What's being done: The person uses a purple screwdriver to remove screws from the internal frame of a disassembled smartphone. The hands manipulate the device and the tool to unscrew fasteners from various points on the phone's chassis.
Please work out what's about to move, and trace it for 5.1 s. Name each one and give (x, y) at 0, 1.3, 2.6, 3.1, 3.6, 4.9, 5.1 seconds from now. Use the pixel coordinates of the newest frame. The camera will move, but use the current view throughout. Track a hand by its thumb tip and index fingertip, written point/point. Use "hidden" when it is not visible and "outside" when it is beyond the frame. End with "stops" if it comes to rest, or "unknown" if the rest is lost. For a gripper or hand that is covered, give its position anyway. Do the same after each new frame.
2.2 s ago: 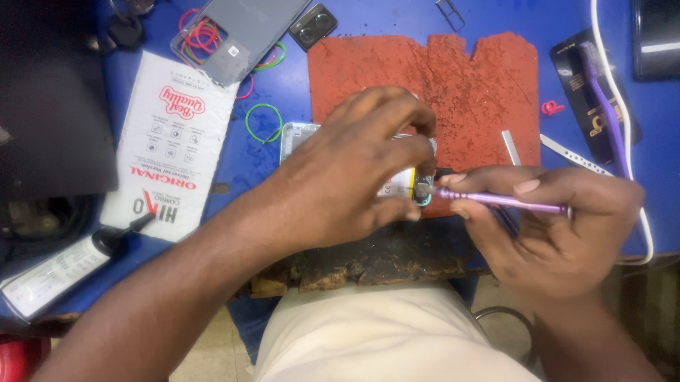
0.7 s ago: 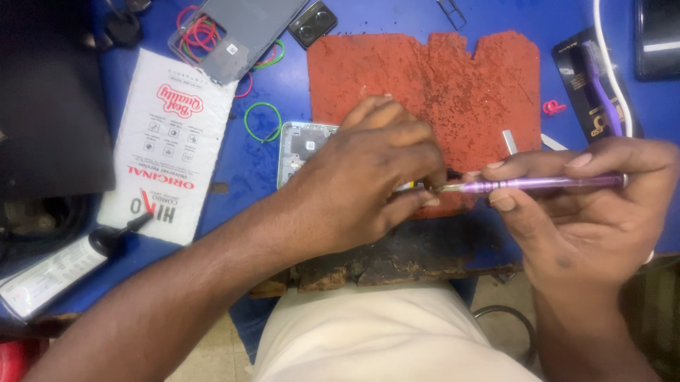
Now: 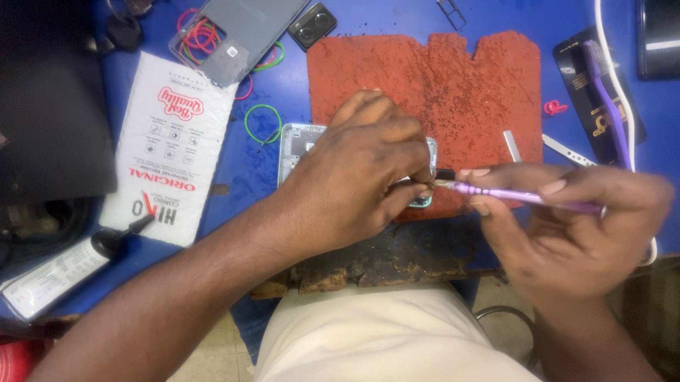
purple screwdriver: (518, 196) (485, 147) (496, 131) hidden hidden (520, 145) (533, 171)
opened smartphone with exposed battery: (359, 166) (358, 168) (364, 170) (379, 174) (384, 171) (381, 168) (379, 167)
left hand: (425, 197)/(412, 180) (394, 223)/(397, 137) (376, 173)/(373, 105) (382, 214)/(385, 142) (411, 182)/(407, 114) (414, 161)/(412, 137) (420, 217)/(436, 132)
right hand: (490, 187)/(560, 175) (460, 153)/(485, 140) (464, 136)/(495, 103) unknown

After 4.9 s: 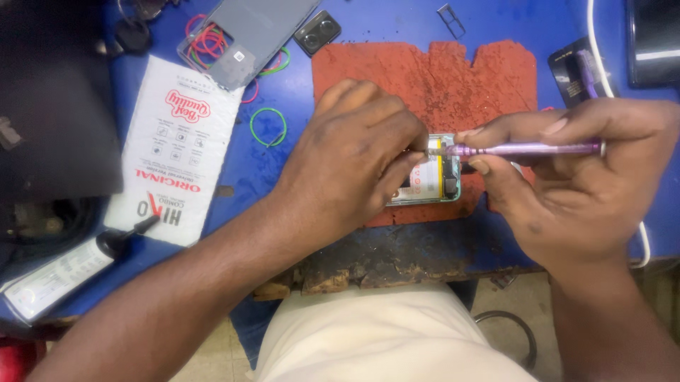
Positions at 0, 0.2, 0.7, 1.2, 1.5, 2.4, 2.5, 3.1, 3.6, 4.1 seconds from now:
purple screwdriver: (521, 150) (533, 175) (517, 205) (510, 201) (495, 196) (481, 201) (511, 198) (523, 196) outside outside
opened smartphone with exposed battery: (387, 172) (385, 171) (389, 169) (389, 169) (387, 170) (386, 170) (386, 173) (391, 173) (402, 180) (403, 184)
left hand: (418, 165)/(417, 142) (424, 220)/(440, 138) (400, 216)/(413, 127) (403, 216)/(416, 127) (403, 214)/(416, 127) (403, 217)/(414, 131) (406, 216)/(418, 130) (398, 217)/(413, 130) (409, 225)/(413, 148) (409, 156)/(391, 123)
right hand: (485, 148)/(557, 127) (499, 173)/(567, 145) (499, 209)/(522, 211) (484, 208)/(513, 192) (483, 204)/(518, 190) (472, 204)/(497, 194) (476, 201)/(503, 186) (490, 199)/(514, 187) outside outside

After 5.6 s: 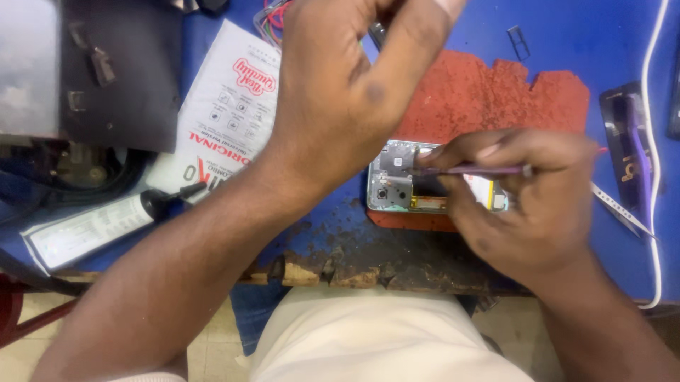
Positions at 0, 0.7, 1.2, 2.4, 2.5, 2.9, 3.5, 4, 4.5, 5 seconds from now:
purple screwdriver: (473, 171) (426, 171) (418, 170) (442, 165) (458, 149) (450, 130) (429, 136) (429, 137) (432, 133) (616, 157)
left hand: outside/(426, 56) outside/(409, 58) outside/(417, 44) outside/(420, 45) outside/(420, 44) outside/(404, 59) outside/(415, 46) outside/(422, 25) outside/(427, 13) (399, 10)/(424, 39)
right hand: (453, 172)/(495, 151) (410, 182)/(434, 156) (399, 176)/(421, 151) (403, 170)/(433, 140) (419, 157)/(463, 121) (411, 140)/(452, 102) (403, 150)/(419, 107) (409, 156)/(425, 116) (406, 150)/(430, 108) (574, 149)/(638, 117)

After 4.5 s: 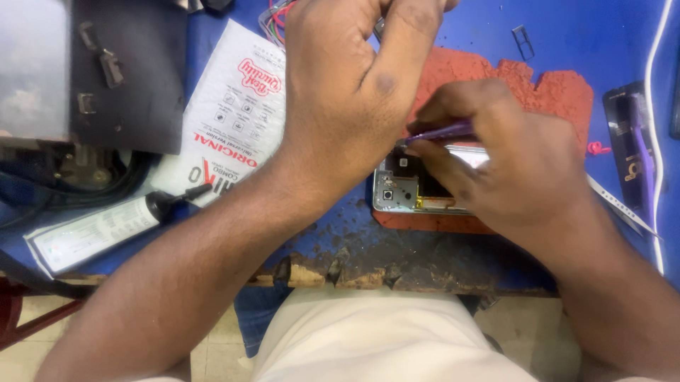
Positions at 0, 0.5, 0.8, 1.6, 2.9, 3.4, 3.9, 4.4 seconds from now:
purple screwdriver: (441, 133) (622, 158) (598, 163) (587, 163) (610, 176) (584, 170) (586, 159) (586, 160)
opened smartphone with exposed battery: (444, 179) (444, 179) (444, 179) (444, 179) (439, 179) (443, 176) (464, 175) (460, 176)
left hand: outside/(441, 13) (414, 10)/(436, 39) (420, 2)/(447, 27) (446, 6)/(464, 25) (472, 221)/(495, 163) (478, 222)/(500, 159) (476, 157)/(495, 117) (466, 143)/(479, 114)
right hand: (414, 149)/(440, 108) (579, 150)/(644, 118) (560, 158)/(633, 137) (550, 153)/(613, 138) (575, 168)/(651, 156) (551, 167)/(606, 155) (544, 167)/(583, 151) (544, 170)/(580, 150)

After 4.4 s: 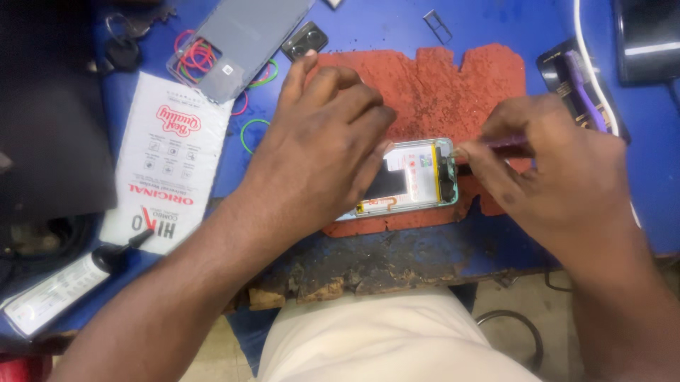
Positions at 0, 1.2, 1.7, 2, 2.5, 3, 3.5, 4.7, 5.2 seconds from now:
purple screwdriver: (505, 142) (540, 73) outside (516, 5) (511, 90) (510, 93) (488, 106) (366, 189) (331, 145)
left hand: (384, 147)/(388, 117) (392, 136)/(382, 128) (342, 117)/(363, 106) (385, 116)/(379, 87) (400, 125)/(384, 116) (399, 123)/(383, 118) (383, 111)/(365, 103) (290, 33)/(307, 76) (292, 28)/(306, 76)
right hand: (470, 158)/(494, 133) (494, 87)/(547, 63) outside (484, 26)/outside (482, 96)/(552, 72) (479, 101)/(546, 75) (452, 111)/(499, 75) (346, 197)/(352, 173) (361, 178)/(334, 159)

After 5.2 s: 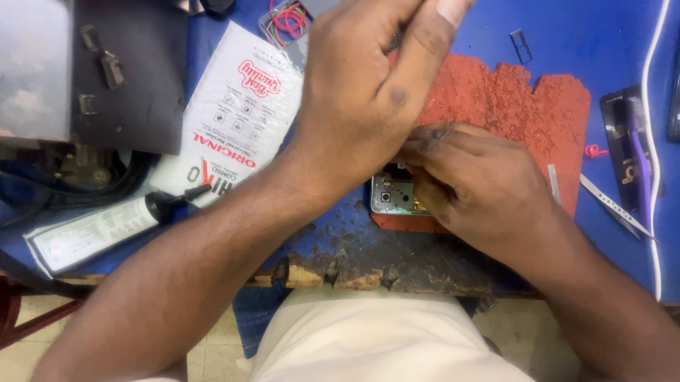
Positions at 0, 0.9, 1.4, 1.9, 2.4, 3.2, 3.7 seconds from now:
purple screwdriver: (409, 132) (362, 42) (342, 88) (488, 134) (440, 177) (426, 183) (429, 185)
left hand: outside/(424, 53) outside/(326, 17) outside/(321, 3) outside/(340, 15) unknown
right hand: (422, 173)/(403, 147) (387, 91)/(363, 69) (364, 75)/(366, 54) (475, 141)/(493, 121) (438, 179)/(453, 157) (434, 184)/(440, 174) (414, 202)/(424, 174)

